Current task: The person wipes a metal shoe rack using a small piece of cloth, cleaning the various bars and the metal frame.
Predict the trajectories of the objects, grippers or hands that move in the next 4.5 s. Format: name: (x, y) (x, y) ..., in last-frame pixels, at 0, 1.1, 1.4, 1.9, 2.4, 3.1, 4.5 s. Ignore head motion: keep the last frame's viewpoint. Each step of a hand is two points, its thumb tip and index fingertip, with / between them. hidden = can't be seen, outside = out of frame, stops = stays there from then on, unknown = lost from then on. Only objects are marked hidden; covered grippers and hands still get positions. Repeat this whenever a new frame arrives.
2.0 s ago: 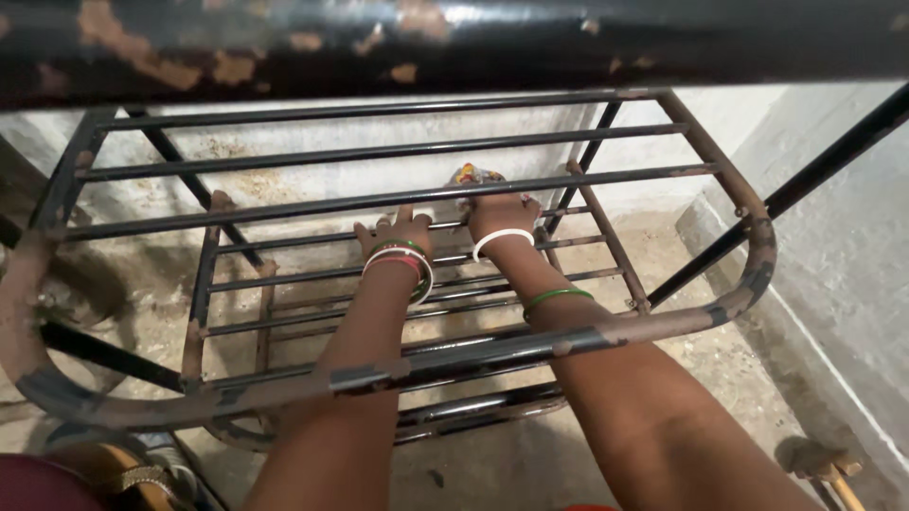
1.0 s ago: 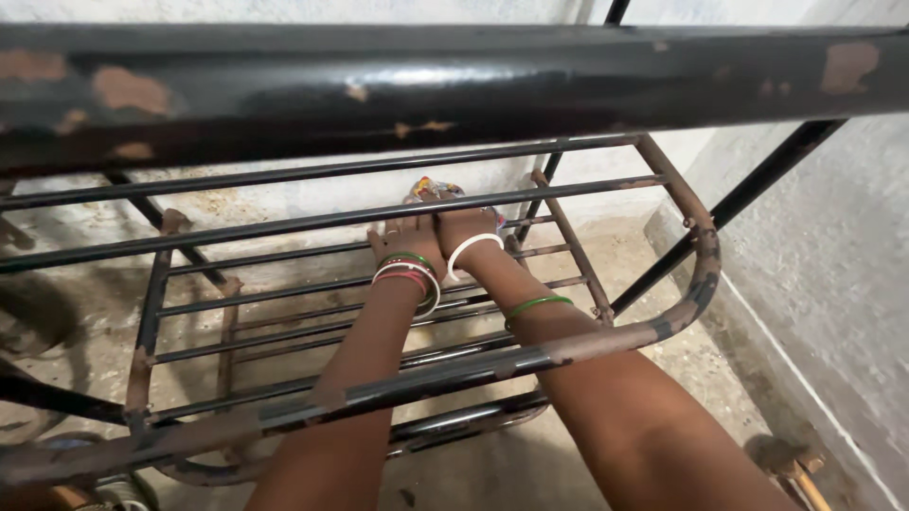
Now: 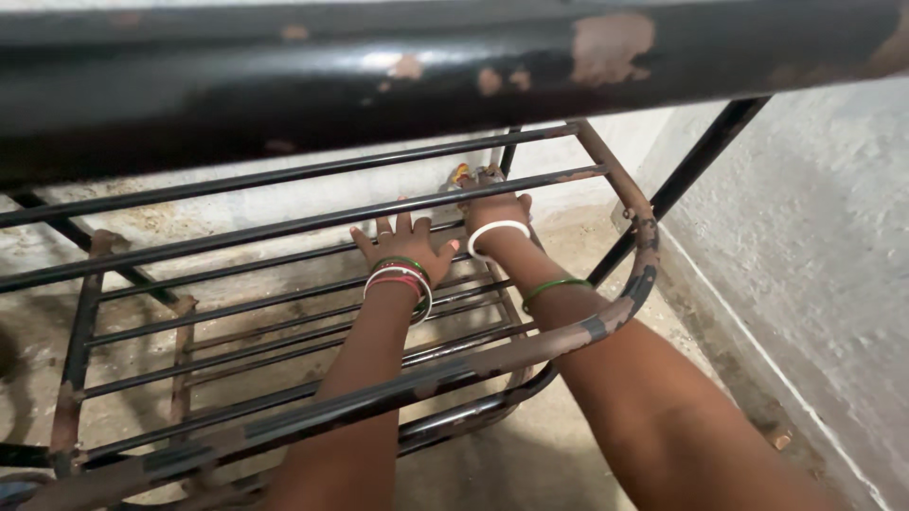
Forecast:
small multicolored patterned cloth: (470, 179) (502, 170) (500, 170) (497, 179) (553, 95) (501, 111) (486, 171)
left hand: (454, 247)/(423, 219) (475, 256)/(436, 214) (477, 256)/(436, 216) (466, 253)/(441, 217) (463, 245)/(439, 209) (462, 281)/(458, 249) (453, 283)/(455, 255)
right hand: (471, 208)/(462, 177) (483, 226)/(501, 193) (486, 209)/(492, 177) (495, 212)/(492, 180) (515, 110)/(536, 75) (488, 126)/(498, 99) (487, 111)/(511, 82)

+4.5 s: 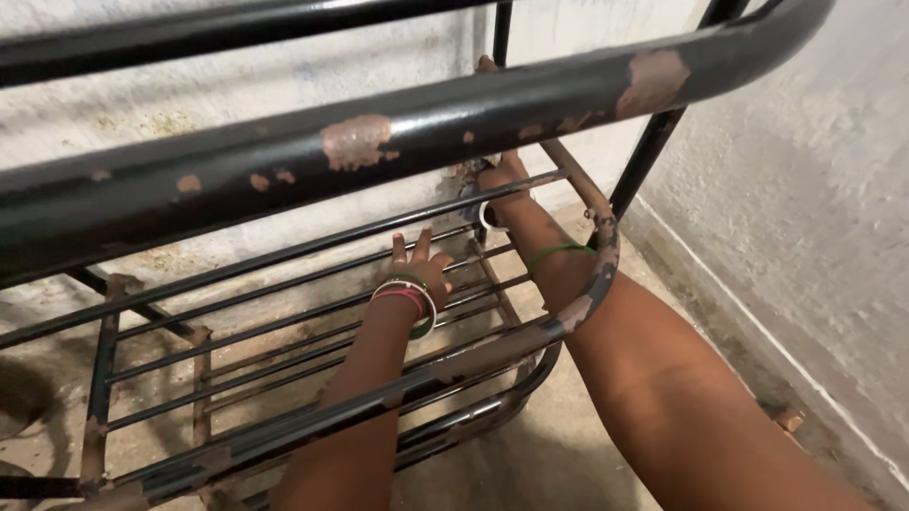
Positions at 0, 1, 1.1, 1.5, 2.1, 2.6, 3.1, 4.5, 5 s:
small multicolored patterned cloth: (473, 176) (477, 145) (477, 186) (462, 189) (437, 195) (294, 239) (152, 297) (112, 288) (109, 288)
left hand: (449, 290)/(449, 261) (440, 298)/(453, 264) (439, 303)/(453, 266) (442, 296)/(455, 259) (396, 288)/(403, 262) (209, 324)/(174, 270) (164, 350)/(121, 318) (186, 342)/(150, 327) (175, 337)/(154, 329)
right hand: (468, 118)/(489, 86) (491, 133)/(501, 120) (484, 173)/(488, 156) (479, 101)/(478, 85) (452, 172)/(460, 138) (307, 234)/(294, 199) (155, 284)/(160, 249) (107, 287)/(109, 267) (110, 296)/(107, 257)

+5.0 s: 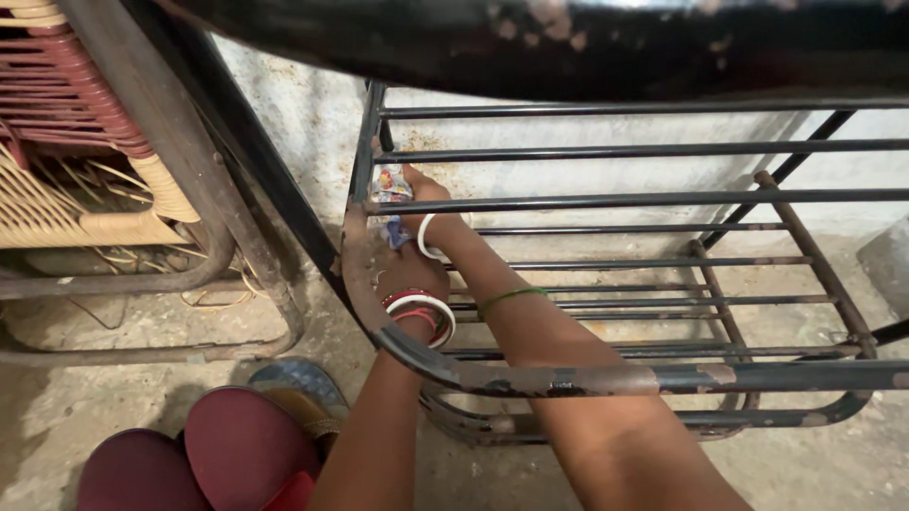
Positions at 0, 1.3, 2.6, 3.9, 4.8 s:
small multicolored patterned cloth: (391, 196) (408, 228) (398, 345) (383, 387) (387, 369)
left hand: (429, 254)/(408, 242) (428, 303)/(439, 261) (364, 302)/(345, 287) (404, 313)/(390, 301) (403, 292)/(384, 293)
right hand: (391, 203)/(397, 170) (427, 237)/(415, 218) (391, 368)/(384, 333) (391, 352)/(387, 349) (398, 345)/(402, 345)

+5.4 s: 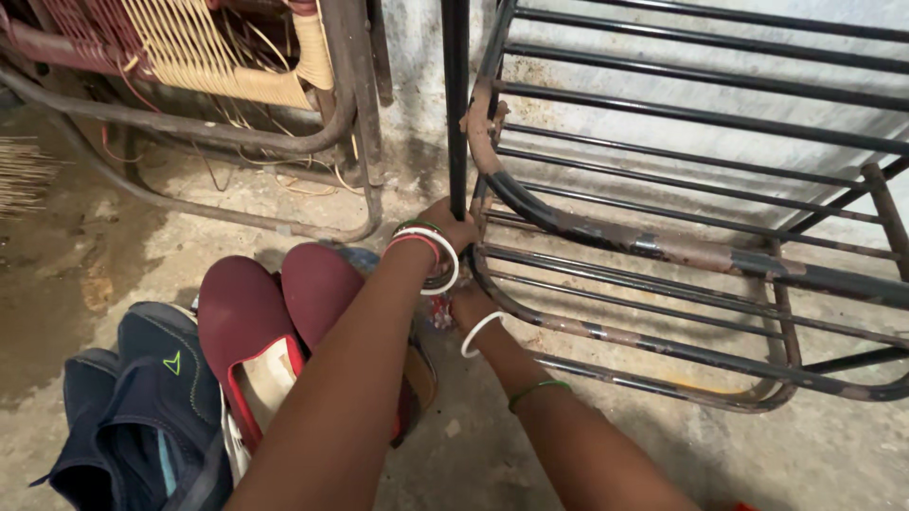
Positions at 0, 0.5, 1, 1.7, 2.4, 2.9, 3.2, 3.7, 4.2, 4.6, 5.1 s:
small multicolored patterned cloth: (440, 311) (431, 299) (424, 300) (433, 305) (448, 330) (456, 344) hidden hidden hidden hidden hidden
left hand: (474, 231)/(471, 227) (483, 222)/(473, 210) (479, 232)/(469, 224) (472, 233)/(460, 237) (474, 235)/(456, 239) (465, 220)/(435, 233) (479, 244)/(426, 211) (535, 287)/(518, 287) (529, 288)/(524, 291) (527, 303)/(529, 296) (519, 290)/(511, 287)
right hand: (456, 300)/(455, 293) (451, 264)/(457, 255) (429, 261)/(456, 242) (443, 284)/(448, 296) (452, 348)/(454, 307) (465, 347)/(469, 339) (458, 337)/(461, 311) (461, 331)/(464, 303) (459, 329)/(464, 301) (456, 341)/(461, 312) (455, 324)/(464, 293)

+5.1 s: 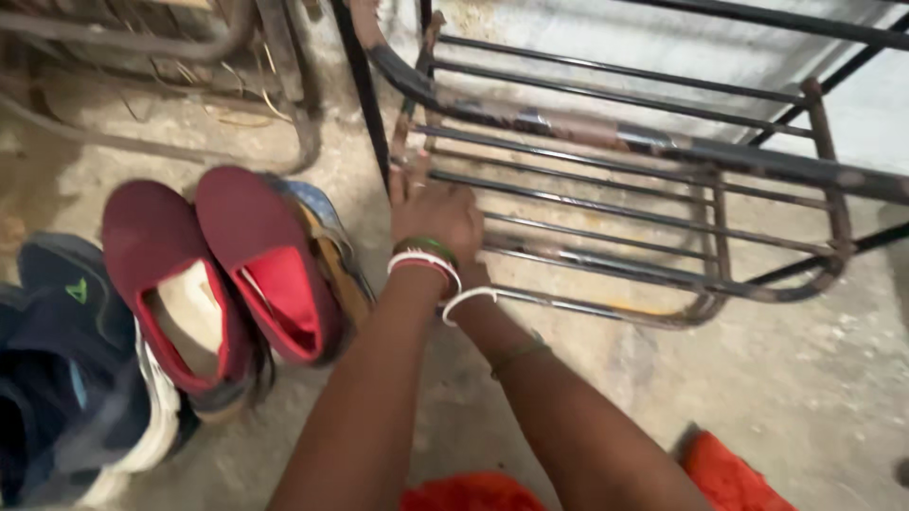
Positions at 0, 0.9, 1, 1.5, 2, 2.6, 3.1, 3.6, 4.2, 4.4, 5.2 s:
small multicolored patterned cloth: hidden hidden hidden hidden hidden (498, 282) (518, 272) (539, 278) (539, 284) (528, 279) (523, 286)
left hand: (471, 207)/(465, 206) (478, 201)/(457, 215) (476, 193)/(461, 208) (486, 176)/(481, 181) (479, 230)/(456, 183) (480, 316)/(473, 262) (496, 320)/(489, 271) (498, 310)/(496, 282) (499, 322)/(499, 279) (490, 330)/(495, 283) (500, 339)/(496, 282)
right hand: (413, 249)/(423, 218) (422, 281)/(430, 245) (422, 280)/(430, 242) (426, 275)/(436, 234) (443, 263)/(462, 225) (499, 298)/(491, 280) (502, 296)/(514, 283) (538, 288)/(548, 274) (533, 308)/(538, 295) (523, 300)/(522, 294) (522, 306)/(518, 296)

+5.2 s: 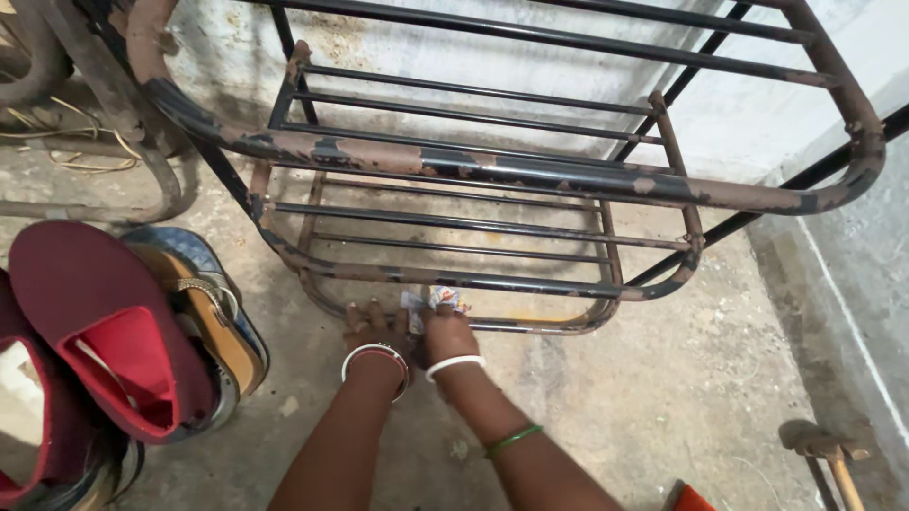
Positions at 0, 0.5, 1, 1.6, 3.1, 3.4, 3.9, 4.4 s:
small multicolored patterned cloth: (432, 304) (452, 289) (484, 302) (494, 310) (484, 310) (454, 311) (447, 296) (450, 290)
left hand: (411, 364)/(401, 304) (438, 377)/(436, 312) (436, 385)/(451, 310) (438, 393)/(450, 306) (440, 370)/(442, 306) (420, 353)/(419, 300) (394, 352)/(382, 294) (396, 341)/(378, 289)
right hand: (432, 324)/(428, 315) (442, 318)/(449, 321) (475, 331)/(478, 308) (501, 334)/(492, 308) (488, 330)/(491, 321) (463, 344)/(461, 312) (445, 324)/(445, 313) (435, 331)/(450, 300)

